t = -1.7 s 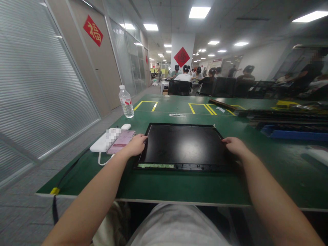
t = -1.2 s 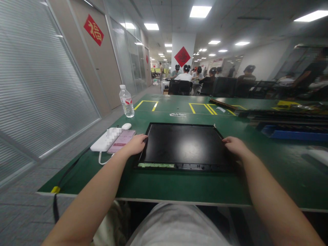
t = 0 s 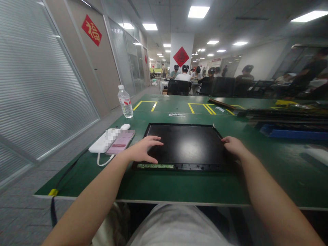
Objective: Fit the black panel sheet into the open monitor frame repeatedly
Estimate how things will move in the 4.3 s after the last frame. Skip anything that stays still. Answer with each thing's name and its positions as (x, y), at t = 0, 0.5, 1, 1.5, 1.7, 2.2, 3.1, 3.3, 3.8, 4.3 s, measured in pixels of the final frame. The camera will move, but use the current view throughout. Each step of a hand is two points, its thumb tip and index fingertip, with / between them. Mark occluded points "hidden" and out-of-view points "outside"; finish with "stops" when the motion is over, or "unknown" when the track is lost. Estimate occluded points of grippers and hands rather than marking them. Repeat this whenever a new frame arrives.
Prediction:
left hand: (156, 163)/(163, 146) (157, 162)/(164, 147) (150, 144)/(149, 136) (144, 142)/(150, 136) (145, 142)/(147, 129) (146, 137)/(147, 128) (150, 139)/(149, 130) (149, 139)/(149, 130) (150, 138)/(149, 130) (150, 133)/(150, 123)
right hand: (225, 147)/(220, 142) (224, 147)/(220, 142) (224, 147)/(220, 143) (225, 147)/(219, 143) (225, 147)/(219, 143) (222, 146)/(219, 143) (224, 146)/(219, 143) (224, 146)/(219, 142) (224, 146)/(219, 142) (221, 138)/(220, 138)

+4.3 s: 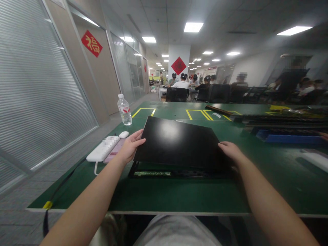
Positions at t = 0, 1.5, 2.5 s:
black panel sheet: (181, 143) hidden (236, 135)
left hand: (148, 141)/(149, 130) (151, 154)/(150, 146) (150, 153)/(149, 146)

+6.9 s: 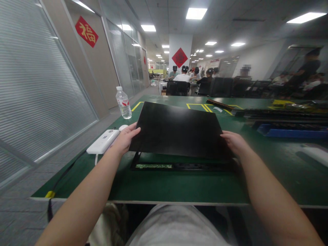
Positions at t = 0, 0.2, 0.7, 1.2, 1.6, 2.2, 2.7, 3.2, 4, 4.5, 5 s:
black panel sheet: (180, 130) (182, 127) (182, 136) stops
left hand: (144, 130)/(145, 121) (145, 131)/(145, 121) (151, 138)/(146, 132) (153, 142)/(148, 136) stops

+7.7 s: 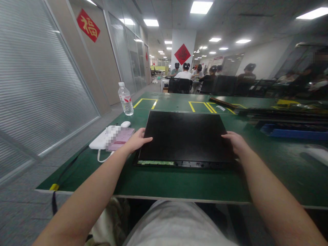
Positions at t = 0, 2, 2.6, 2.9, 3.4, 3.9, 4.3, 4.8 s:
left hand: (154, 139)/(150, 131) (155, 140)/(150, 132) (155, 140)/(150, 132) (155, 139)/(150, 132) (155, 140)/(150, 132) (154, 138)/(149, 130) (149, 133)/(147, 126) (149, 135)/(149, 129)

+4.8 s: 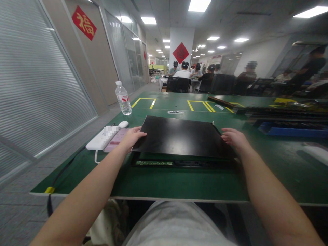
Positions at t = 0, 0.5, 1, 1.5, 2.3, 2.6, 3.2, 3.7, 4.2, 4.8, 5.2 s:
left hand: (147, 135)/(147, 129) (150, 136)/(149, 129) (151, 137)/(150, 131) (150, 135)/(149, 127) (152, 137)/(148, 130) (150, 136)/(148, 129) (151, 139)/(149, 131) (151, 139)/(148, 131) (151, 137)/(148, 131) (150, 137)/(149, 133) (150, 140)/(148, 139)

